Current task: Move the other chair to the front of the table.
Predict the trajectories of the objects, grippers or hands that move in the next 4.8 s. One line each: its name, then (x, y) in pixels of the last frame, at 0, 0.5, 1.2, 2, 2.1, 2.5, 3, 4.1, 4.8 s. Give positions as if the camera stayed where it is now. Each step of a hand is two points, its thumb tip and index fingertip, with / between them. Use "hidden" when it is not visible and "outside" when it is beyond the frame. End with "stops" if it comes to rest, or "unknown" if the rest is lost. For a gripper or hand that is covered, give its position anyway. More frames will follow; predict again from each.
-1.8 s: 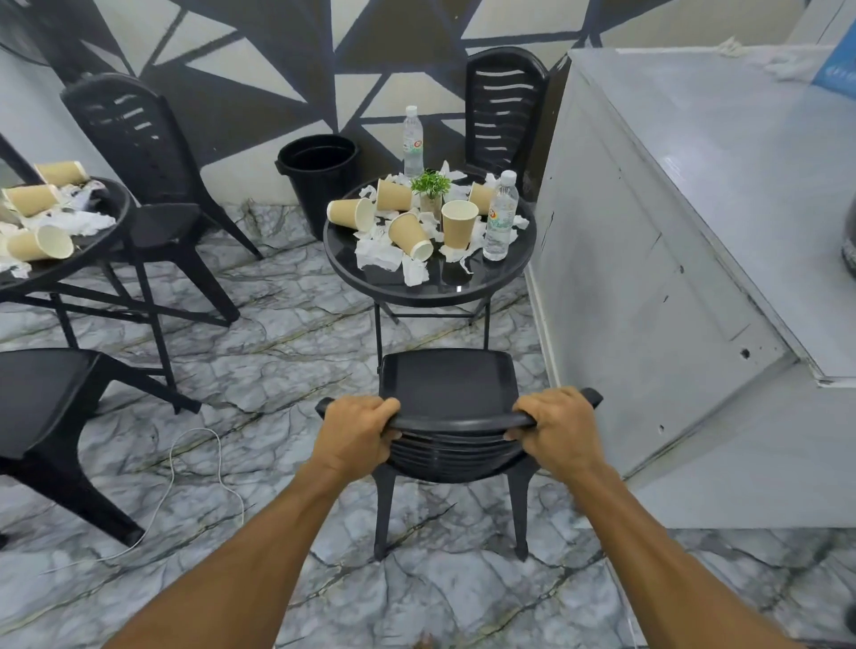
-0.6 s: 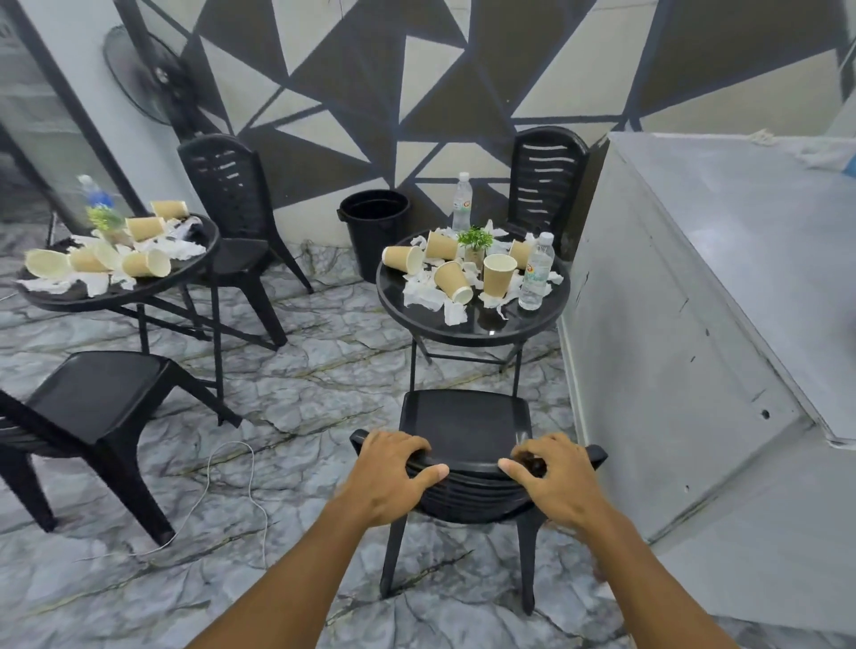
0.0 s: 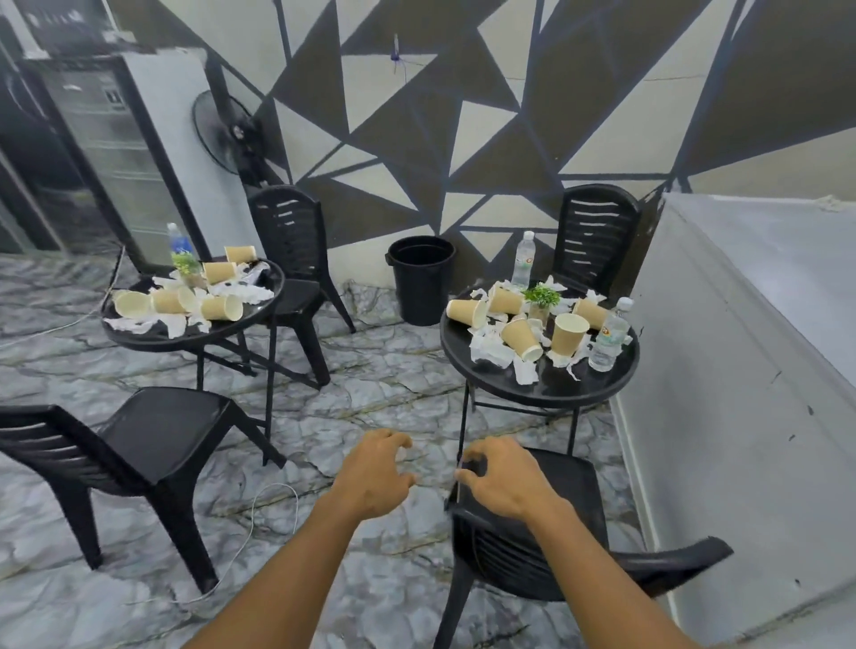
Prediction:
black plastic chair with label: (593, 244) (593, 244) (593, 244) (593, 244) (593, 244) (593, 244) (593, 244) (588, 241) (546, 253)
left hand: (419, 469)/(411, 440) (360, 407)/(358, 384) (357, 316)/(356, 305) (400, 245)/(403, 241) (408, 239)/(412, 235) (440, 209)/(441, 208) (487, 191)/(491, 190) (578, 178)/(592, 177) (562, 185)/(579, 186)
right hand: (453, 469)/(463, 460) (384, 404)/(397, 398) (379, 313)/(389, 312) (418, 242)/(428, 243) (428, 237)/(436, 239) (459, 212)/(464, 213) (496, 193)/(505, 197) (579, 179)/(604, 181) (553, 181)/(566, 181)

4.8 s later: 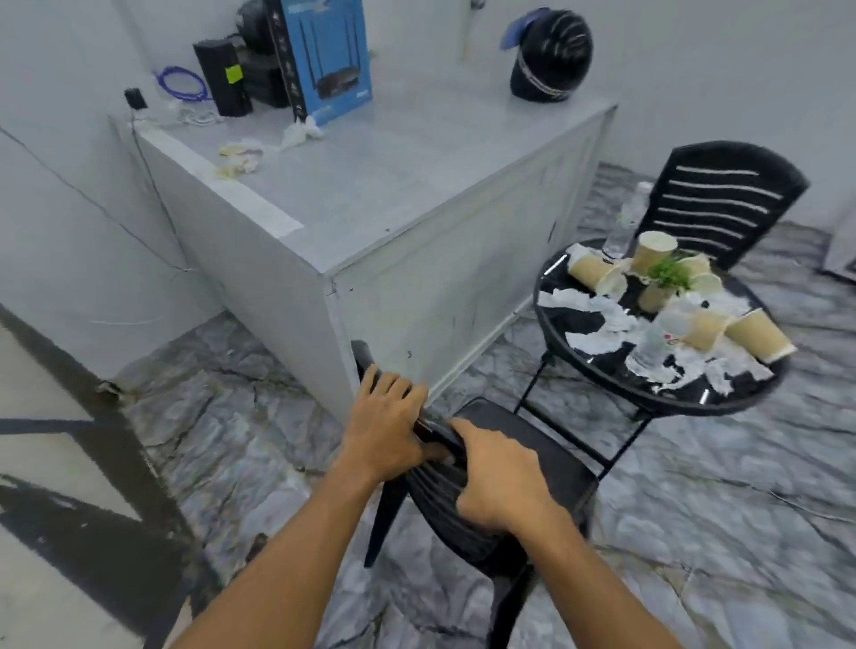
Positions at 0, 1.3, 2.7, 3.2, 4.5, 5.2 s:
black plastic chair with label: (475, 488) (499, 450) (557, 458) (552, 466) (535, 475) (541, 473)
left hand: (452, 451)/(417, 411) (524, 397)/(518, 344) (584, 372)/(585, 343) (555, 410)/(555, 381) (485, 448)/(493, 437) (543, 450)/(518, 448)
right hand: (462, 484)/(447, 435) (596, 412)/(613, 367) (638, 419)/(688, 415) (618, 465)/(663, 461) (582, 531)/(600, 519) (576, 483)/(593, 513)

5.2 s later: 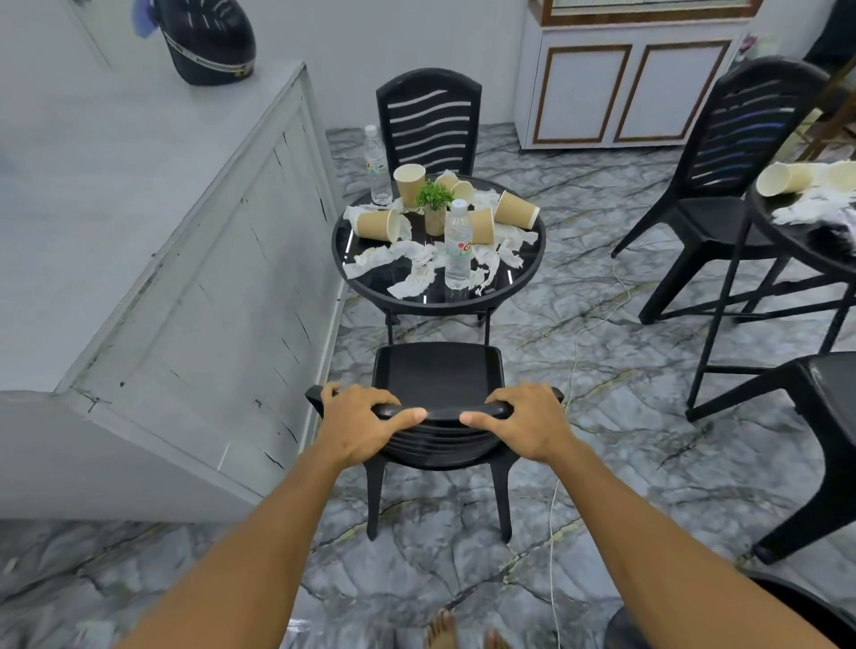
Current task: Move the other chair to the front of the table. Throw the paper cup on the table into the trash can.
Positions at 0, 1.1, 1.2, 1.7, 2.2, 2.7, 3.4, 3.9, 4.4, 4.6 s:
brown paper cup: (516, 211) (516, 211) (516, 211) (516, 211) (516, 211) (510, 208) (499, 190) (455, 123) (640, 403) (752, 524)
brown paper cup: (480, 226) (480, 226) (480, 226) (480, 226) (480, 226) (483, 215) (483, 207) (474, 148) (720, 450) (834, 554)
left hand: (422, 403)/(403, 416) (546, 333)/(533, 305) (556, 317)/(543, 289) (610, 254)/(593, 236) (563, 202)/(544, 190) (505, 198)/(474, 190) (514, 189)/(472, 177) (529, 125)/(487, 99) (770, 369)/(776, 422) outside
right hand: (464, 409)/(490, 421) (579, 343)/(591, 330) (587, 322)/(597, 310) (643, 252)/(642, 242) (591, 205)/(585, 197) (526, 197)/(520, 186) (519, 173)/(510, 165) (496, 106)/(470, 79) (718, 368)/(653, 371) (832, 480)/(778, 508)

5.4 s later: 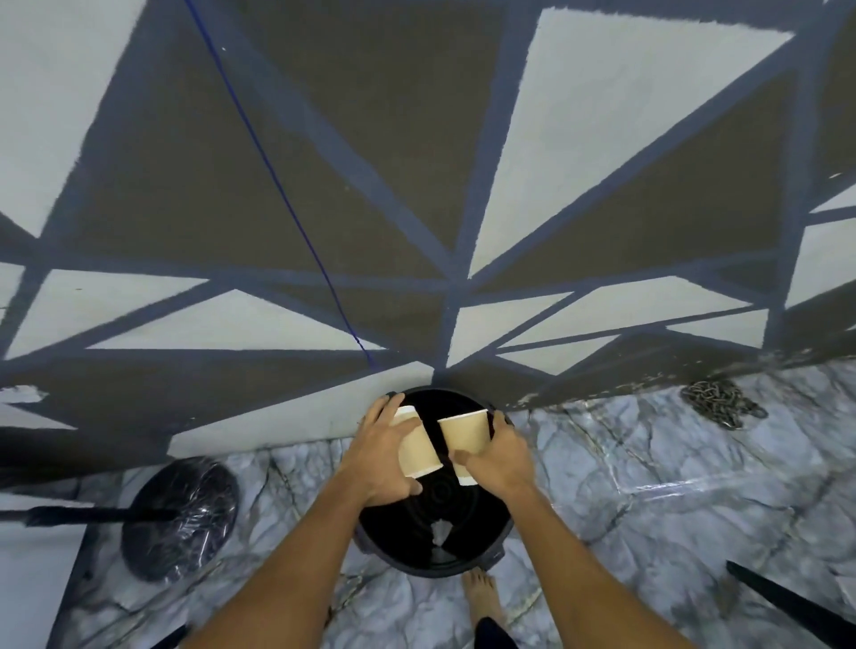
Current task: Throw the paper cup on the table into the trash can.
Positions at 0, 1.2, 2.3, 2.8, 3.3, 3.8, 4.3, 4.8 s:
left hand: (424, 485)/(420, 416) outside unknown
right hand: (449, 455)/(488, 419) outside unknown

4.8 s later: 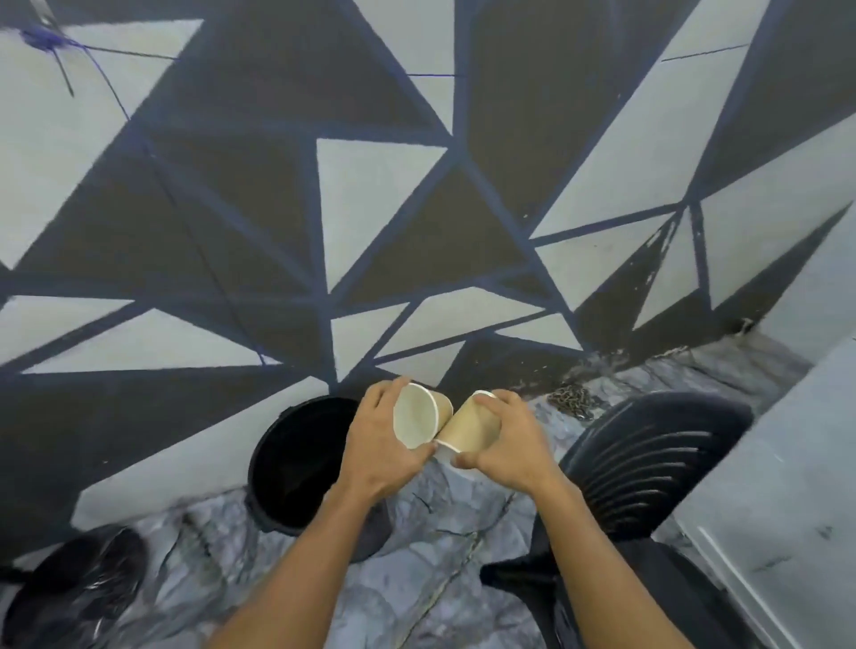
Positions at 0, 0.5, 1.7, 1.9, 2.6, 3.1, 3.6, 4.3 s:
brown paper cup: (420, 415) (309, 399) hidden hidden hidden hidden hidden hidden
brown paper cup: (468, 427) (354, 409) hidden hidden hidden hidden hidden hidden
left hand: (441, 445)/(408, 378) (334, 423)/(295, 381) (391, 379)/(397, 355) (477, 399)/(486, 368) outside outside outside unknown
right hand: (449, 459)/(471, 395) (343, 430)/(357, 384) (410, 384)/(425, 367) (492, 405)/(518, 384) outside unknown

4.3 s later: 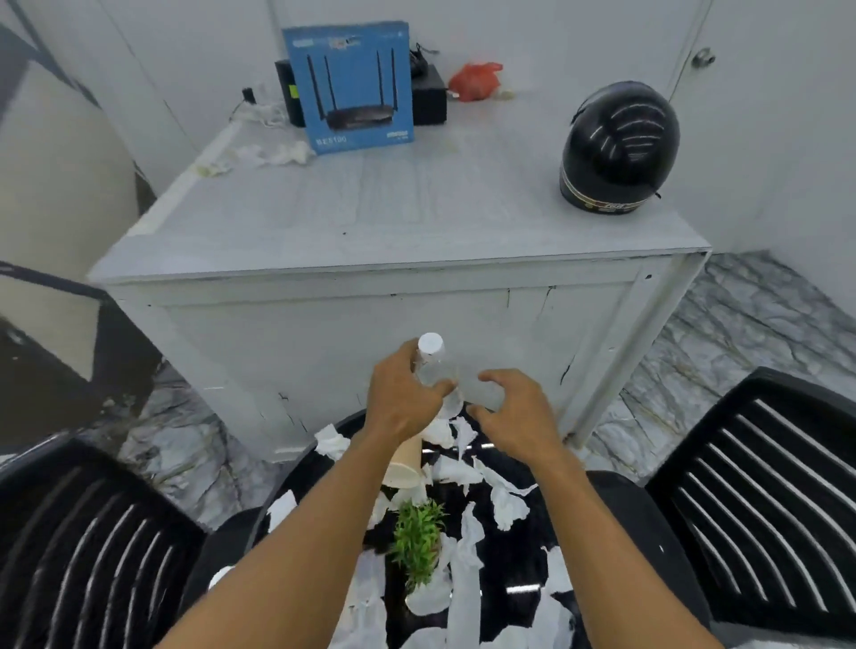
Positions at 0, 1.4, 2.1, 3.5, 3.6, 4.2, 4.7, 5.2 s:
brown paper cup: (404, 463) (404, 463) (404, 463) (404, 463) (404, 463) (404, 463) (394, 441) (339, 431)
clear plastic water bottle: (436, 375) outside outside hidden hidden hidden hidden hidden
clear plastic water bottle: (261, 585) (261, 585) (261, 585) (261, 585) (261, 585) (276, 563) (288, 483) (256, 523)
right hand: (468, 405)/(479, 374) outside outside outside outside (279, 580)/(310, 530) (362, 445)/(405, 429) (314, 463)/(340, 437)

